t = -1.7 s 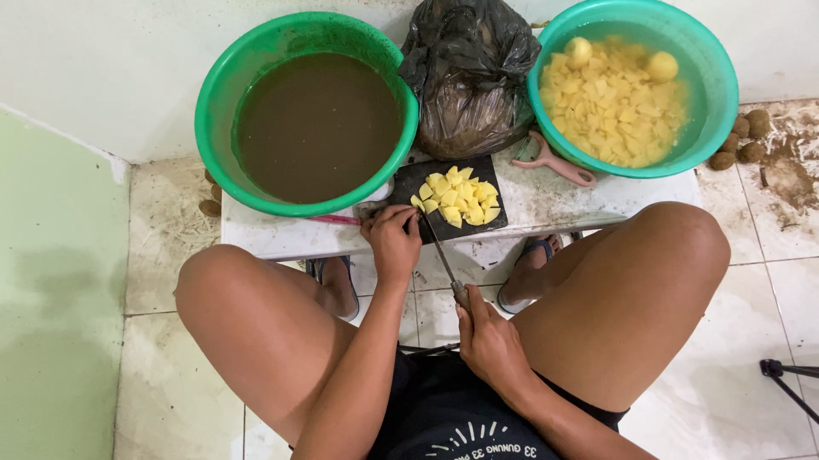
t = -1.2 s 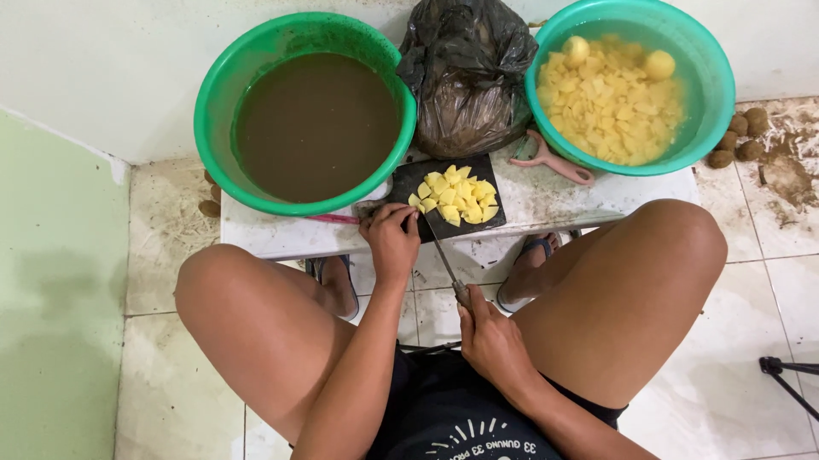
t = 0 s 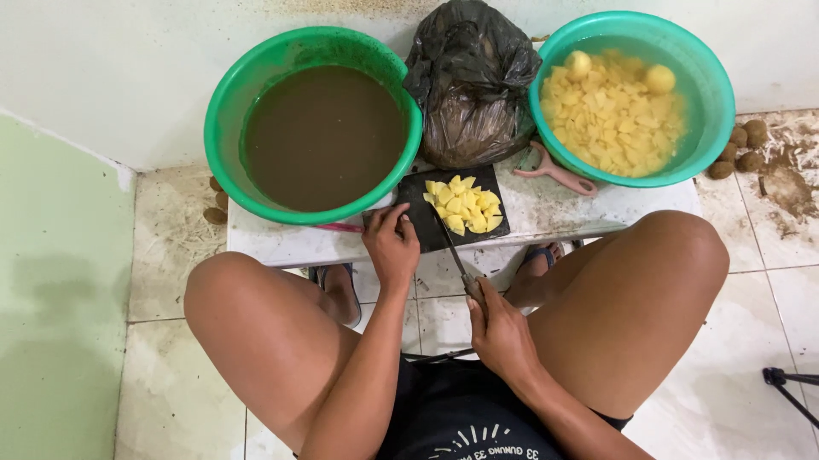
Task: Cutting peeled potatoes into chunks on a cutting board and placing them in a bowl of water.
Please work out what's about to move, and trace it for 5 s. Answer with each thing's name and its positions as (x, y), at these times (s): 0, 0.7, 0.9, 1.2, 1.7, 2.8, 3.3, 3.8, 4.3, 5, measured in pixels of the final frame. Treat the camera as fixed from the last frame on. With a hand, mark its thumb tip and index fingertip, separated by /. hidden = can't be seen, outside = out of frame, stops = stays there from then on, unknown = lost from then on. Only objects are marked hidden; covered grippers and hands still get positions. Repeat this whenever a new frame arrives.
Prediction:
knife with wooden handle: (461, 266) (512, 256) (517, 261) (530, 258) (504, 261) (512, 257) (507, 259) (512, 260) (521, 258) (589, 184)
black cutting board: (452, 208) (452, 208) (452, 208) (452, 208) (452, 208) (454, 212) (455, 218) (460, 227) (465, 245) (550, 129)
pile of potato chunks: (463, 204) (463, 204) (463, 204) (463, 204) (463, 204) (464, 208) (466, 213) (472, 219) (478, 237) (569, 118)
left hand: (400, 218)/(408, 205) (474, 226)/(478, 213) (469, 223)/(472, 211) (448, 214)/(425, 185) (450, 220)/(426, 184) (397, 246)/(409, 203) (404, 260)/(409, 211) (430, 276)/(393, 226) (432, 299)/(410, 270) (500, 176)/(484, 151)
right hand: (472, 303)/(478, 277) (530, 297)/(534, 266) (537, 301)/(542, 272) (544, 305)/(556, 271) (518, 301)/(528, 276) (524, 293)/(531, 269) (521, 295)/(528, 271) (523, 295)/(530, 272) (539, 303)/(543, 279) (606, 229)/(617, 197)

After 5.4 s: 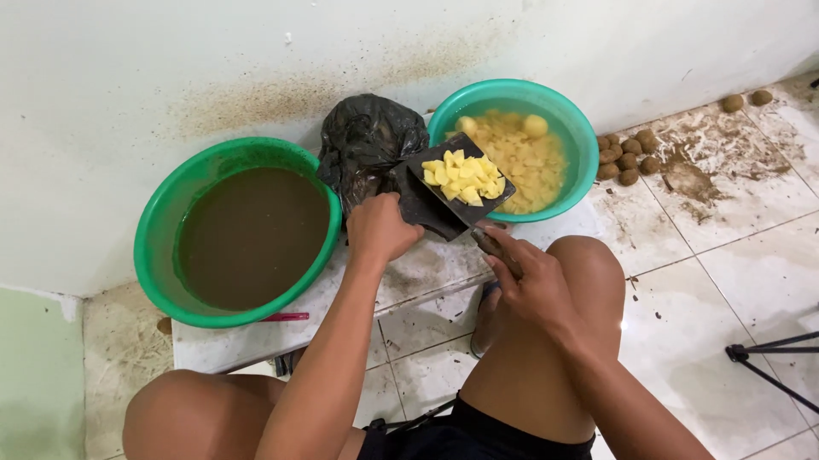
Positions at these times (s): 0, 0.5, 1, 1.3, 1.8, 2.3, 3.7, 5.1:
knife with wooden handle: (466, 225) (480, 217) (489, 207) (498, 203) (505, 195) (510, 189) (522, 206) (535, 192)
black cutting board: (450, 188) (454, 190) (448, 191) (446, 192) (447, 195) (441, 182) (427, 168) (448, 202)
pile of potato chunks: (465, 178) (472, 179) (481, 176) (489, 170) (502, 166) stops
left hand: (420, 230)/(396, 201) (429, 226)/(400, 200) (427, 228)/(401, 200) (425, 226)/(397, 196) (427, 235)/(396, 206) (427, 224)/(393, 199) (405, 217)/(375, 194) (399, 252)/(387, 217)
right hand: (487, 256)/(486, 225) (502, 249)/(501, 220) (507, 241)/(508, 213) (511, 232)/(514, 206) (518, 221)/(521, 199) (536, 206)/(520, 213) (556, 226)/(541, 231) (556, 217)/(553, 205)

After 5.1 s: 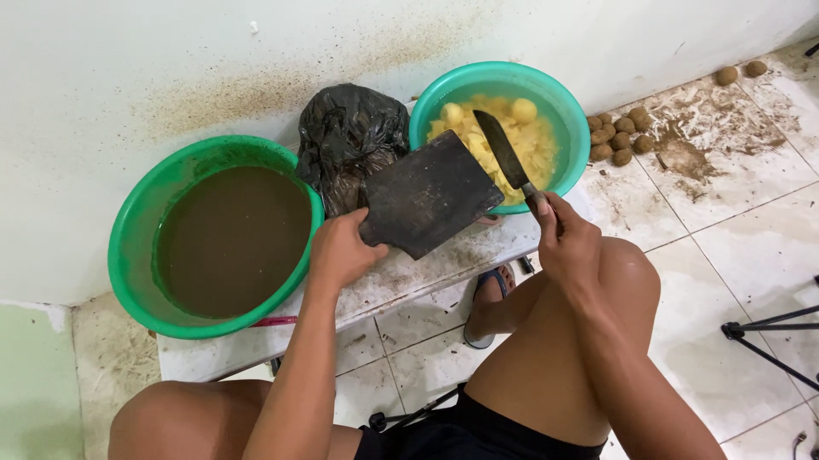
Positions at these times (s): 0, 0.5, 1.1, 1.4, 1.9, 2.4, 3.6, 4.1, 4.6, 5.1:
knife with wooden handle: (522, 181) (478, 225) (410, 258) (406, 249) (399, 247) stops
black cutting board: (431, 195) (396, 273) (380, 269) stops
peeled potato: (523, 111) (523, 111) (523, 111) (523, 111) (523, 111) (531, 121) (511, 91) (508, 78) (487, 87) (486, 118)
left hand: (384, 249)/(370, 213) (358, 328)/(337, 291) (343, 309)/(328, 274) (345, 307)/(329, 275) (352, 306)/(330, 275) (377, 310)/(379, 282) (363, 299)/(363, 272) (367, 301)/(367, 272) stops
right hand: (545, 206)/(542, 193) (507, 245)/(505, 229) (450, 271)/(435, 250) (449, 261)/(432, 242) (433, 244)/(425, 228) (532, 110)/(533, 102) (494, 107)/(510, 71) (492, 93)/(502, 57) (479, 96)/(480, 72) (472, 121)/(474, 112)

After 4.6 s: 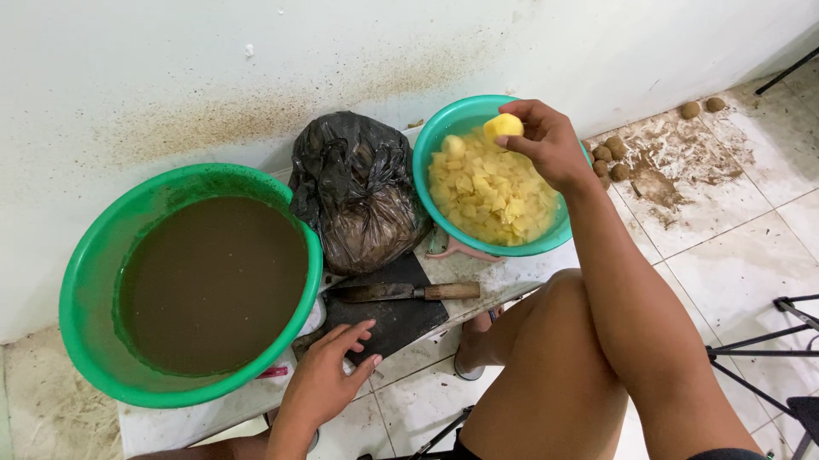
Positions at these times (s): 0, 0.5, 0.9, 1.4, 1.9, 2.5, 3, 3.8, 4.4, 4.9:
peeled potato: (504, 129) (498, 157) (553, 89) (514, 145) (532, 128) (524, 137) (524, 163) (519, 150) (509, 160) (377, 318)
left hand: (376, 358)/(375, 324) (375, 359)/(373, 325) (376, 358)/(374, 324) (375, 358)/(374, 325) (374, 358)/(371, 323) (373, 355)/(370, 321) (370, 357)/(368, 324) (372, 361)/(371, 326) (374, 365)/(372, 327) (394, 353)/(370, 300)
right hand: (498, 139)/(499, 114) (485, 161)/(485, 151) (529, 90)/(557, 58) (505, 159)/(515, 127) (511, 137)/(518, 120) (506, 142)/(501, 134) (504, 171)/(516, 159) (511, 147)/(495, 136) (488, 173)/(496, 140) (377, 335)/(360, 278)

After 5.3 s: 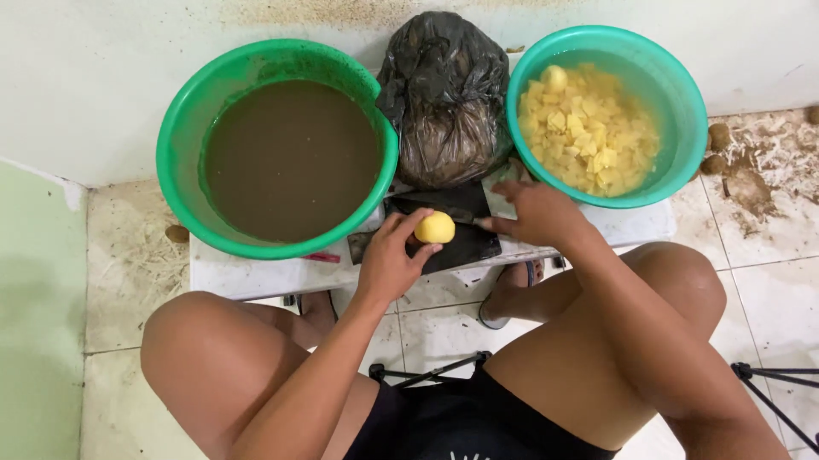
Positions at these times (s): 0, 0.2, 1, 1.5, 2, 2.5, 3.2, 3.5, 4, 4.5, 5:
knife with wooden handle: (461, 216) (466, 216) (475, 269) (463, 272) (457, 275) (457, 280) (451, 270) (457, 274) (451, 270) stops
left hand: (435, 247)/(428, 212) (426, 249)/(417, 214) (430, 247)/(415, 212) (432, 243)/(421, 216) (432, 245)/(421, 215) (431, 245)/(421, 215) (426, 238)/(418, 215) (410, 236)/(425, 200) (403, 232)/(425, 199) (410, 234)/(426, 203) (410, 236)/(424, 199)
right hand: (485, 224)/(493, 191) (499, 248)/(503, 222) (482, 309)/(492, 302) (470, 309)/(474, 291) (465, 314)/(471, 297) (462, 320)/(471, 303) (456, 307)/(465, 292) (464, 313)/(474, 299) (456, 305)/(468, 290) stops

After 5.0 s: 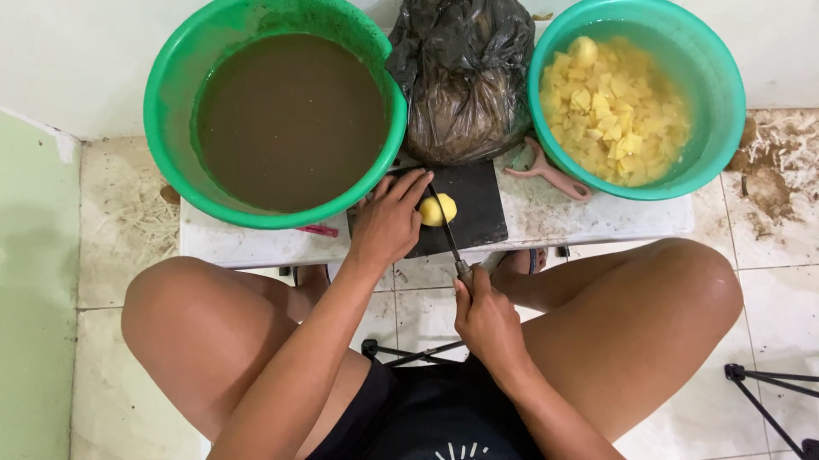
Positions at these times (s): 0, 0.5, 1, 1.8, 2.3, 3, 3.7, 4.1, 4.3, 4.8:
knife with wooden handle: (454, 250) (451, 249) (445, 244) (446, 242) (447, 244) (465, 248) (481, 251) (478, 250) (479, 252) (484, 247)
peeled potato: (438, 210) (436, 207) (433, 205) (433, 208) (431, 207) (441, 211) (454, 221) (454, 221) (453, 223) (460, 217)
left hand: (412, 214)/(430, 175) (414, 210)/(429, 173) (422, 207)/(417, 194) (430, 219)/(415, 195) (429, 217)/(412, 196) (427, 225)/(417, 197) (465, 239)/(456, 202) (466, 236)/(456, 202) (463, 237)/(456, 204) (474, 229)/(455, 198)
right hand: (457, 284)/(470, 276) (452, 281)/(467, 277) (444, 274)/(461, 284) (446, 268)/(460, 276) (445, 271)/(460, 278) (475, 275)/(474, 277) (491, 291)/(497, 256) stops

